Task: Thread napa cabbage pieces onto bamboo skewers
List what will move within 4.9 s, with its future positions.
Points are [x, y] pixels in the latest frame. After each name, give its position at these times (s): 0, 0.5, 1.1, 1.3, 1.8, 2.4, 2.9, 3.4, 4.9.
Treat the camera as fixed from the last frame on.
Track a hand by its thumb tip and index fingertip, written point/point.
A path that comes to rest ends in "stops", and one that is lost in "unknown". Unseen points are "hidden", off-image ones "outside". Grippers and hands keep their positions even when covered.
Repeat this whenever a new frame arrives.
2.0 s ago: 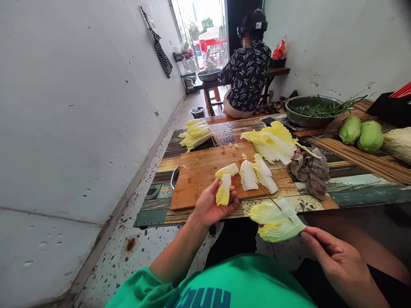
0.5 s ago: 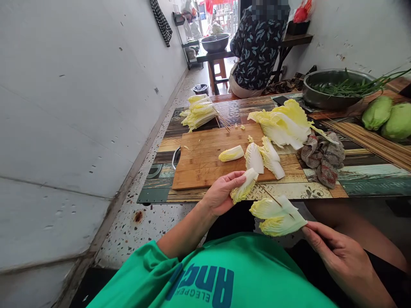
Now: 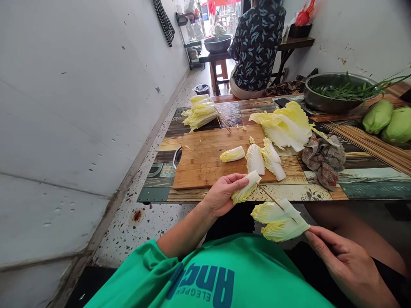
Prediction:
bamboo skewer threaded with cabbage: [286, 220] [284, 219] [283, 220] [287, 218] [288, 219] [279, 210] [281, 214] [290, 222] [289, 221]
small cabbage leaf piece: [247, 187] [249, 189] [249, 189] [250, 191] [262, 205] [261, 192] [261, 197] [246, 187] [250, 188]
left hand: [252, 181]/[252, 180] [256, 182]/[257, 183] [256, 182]/[256, 182] [257, 184]/[257, 184] [272, 200]/[267, 201] [270, 191]/[266, 189] [269, 193]/[263, 193] [255, 181]/[255, 181] [259, 183]/[260, 184]
right hand: [306, 235]/[297, 232] [302, 232]/[294, 230] [303, 233]/[290, 227] [306, 235]/[298, 231] [305, 232]/[294, 229] [295, 216]/[284, 216] [303, 228]/[289, 223] [311, 237]/[302, 237] [309, 234]/[299, 233]

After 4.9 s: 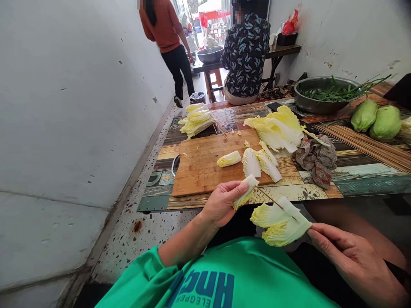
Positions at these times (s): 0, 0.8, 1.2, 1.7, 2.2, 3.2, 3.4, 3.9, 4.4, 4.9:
bamboo skewer threaded with cabbage: [286, 221] [282, 220] [274, 219] [271, 212] [273, 198] stops
small cabbage leaf piece: [246, 191] [247, 190] [249, 199] [253, 199] [259, 186] [258, 188] [258, 188] [259, 188] [257, 187] [254, 188]
small inner cabbage leaf: hidden hidden hidden hidden hidden hidden hidden [225, 151] [211, 139] [206, 135]
yellow cabbage heart: [229, 159] [229, 159] [229, 159] [229, 159] [230, 157] [228, 159] [228, 161] [211, 165] stops
left hand: [253, 185]/[255, 186] [254, 185]/[255, 183] [258, 192]/[255, 194] [257, 188]/[260, 189] [230, 160]/[226, 153] [231, 164]/[226, 158] [229, 168]/[228, 157] [228, 158]/[222, 150] [219, 146]/[213, 140] [211, 137]/[206, 135]
right hand: [305, 233]/[297, 232] [301, 230]/[290, 229] [296, 230]/[283, 227] [290, 218]/[279, 219] [292, 209]/[284, 213] [291, 211]/[279, 210] [291, 211]/[280, 210] [294, 212]/[281, 212] [289, 212]/[278, 210] [288, 215]/[279, 210]

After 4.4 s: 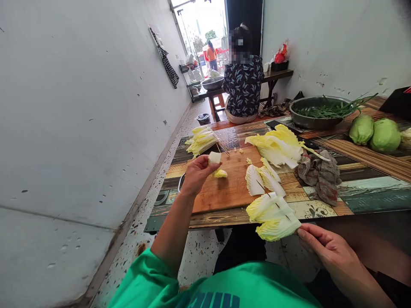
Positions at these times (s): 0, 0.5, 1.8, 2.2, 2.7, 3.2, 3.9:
bamboo skewer threaded with cabbage: [277, 216] [276, 217] [277, 227] [277, 229] [276, 228] [278, 230] [281, 203]
small cabbage leaf piece: [260, 204] [258, 205] [260, 213] [259, 215] [257, 214] [258, 217] [266, 192]
small inner cabbage leaf: [214, 159] [209, 156] [240, 194] [242, 196] [244, 195] [244, 200] [257, 181]
left hand: [221, 165]/[216, 160] [214, 159]/[209, 156] [244, 188]/[245, 189] [246, 191]/[246, 194] [246, 189]/[249, 190] [247, 193]/[249, 193] [241, 188]/[245, 185]
right hand: [294, 231]/[284, 229] [293, 233]/[285, 229] [298, 237]/[288, 237] [296, 240]/[286, 239] [296, 240]/[286, 240] [298, 247]/[288, 241] [304, 222]/[304, 236]

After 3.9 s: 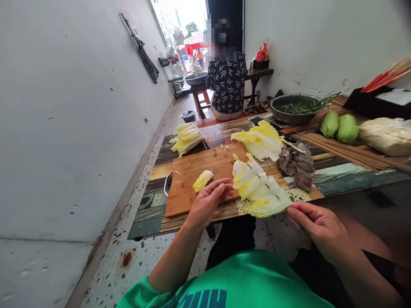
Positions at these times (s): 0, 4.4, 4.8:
left hand: [228, 183]/[231, 180] [225, 191]/[228, 186] [247, 190]/[252, 183]
right hand: [285, 208]/[286, 221] [322, 140]/[325, 140] [357, 128]/[354, 136]

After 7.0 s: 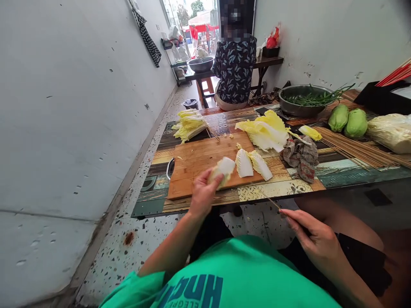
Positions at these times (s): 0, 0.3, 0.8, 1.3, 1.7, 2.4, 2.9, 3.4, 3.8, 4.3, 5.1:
broad cabbage leaf piece: [222, 170] [209, 159] [208, 164] stops
wide white cabbage piece: [243, 163] [243, 163] [246, 166] [239, 159] [235, 171] [237, 164] [240, 171] [241, 172] [240, 173] [241, 174] [251, 151]
bare bamboo skewer: [270, 199] [296, 181] [336, 158] hidden hidden hidden hidden [326, 156] stops
black cleaver: [263, 110] [263, 110] [263, 110] [263, 110] [271, 114] [277, 106] [328, 67] [253, 164] [247, 165] [247, 165] [301, 138]
left hand: [225, 174]/[224, 168] [208, 166]/[212, 159] [243, 166]/[254, 164] [240, 161]/[237, 154] [234, 164]/[225, 155] [233, 172]/[233, 173] [237, 179]/[238, 175] [238, 181]/[242, 178] [238, 180]/[241, 178] [238, 179]/[242, 178] [231, 162]/[232, 159]
right hand: [287, 219]/[277, 211] [307, 198]/[300, 188] [312, 145]/[317, 140] [315, 139]/[317, 135] [281, 128]/[283, 123] [285, 114]/[288, 112] [315, 110]/[313, 121] [273, 179]/[273, 180] [264, 177]/[266, 180] [260, 174]/[265, 180] [307, 161]/[316, 175]

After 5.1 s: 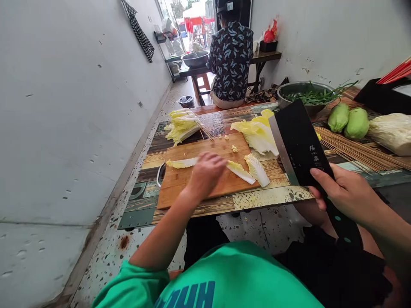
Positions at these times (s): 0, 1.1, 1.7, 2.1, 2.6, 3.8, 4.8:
broad cabbage leaf piece: [201, 170] [201, 170] [201, 170] [201, 170] [201, 170] [201, 163] [233, 182]
long cabbage leaf piece: [258, 170] hidden [235, 178] [236, 181] [234, 181] [244, 159] [244, 159]
black cleaver: hidden [282, 208] [251, 185] [232, 178] [223, 173] hidden [219, 173]
right hand: [307, 170]/[317, 185] [285, 210]/[289, 219] [282, 188]/[285, 194] [267, 188]/[267, 190] [265, 187]/[266, 191] [292, 161]/[301, 181] [259, 185]/[262, 188]

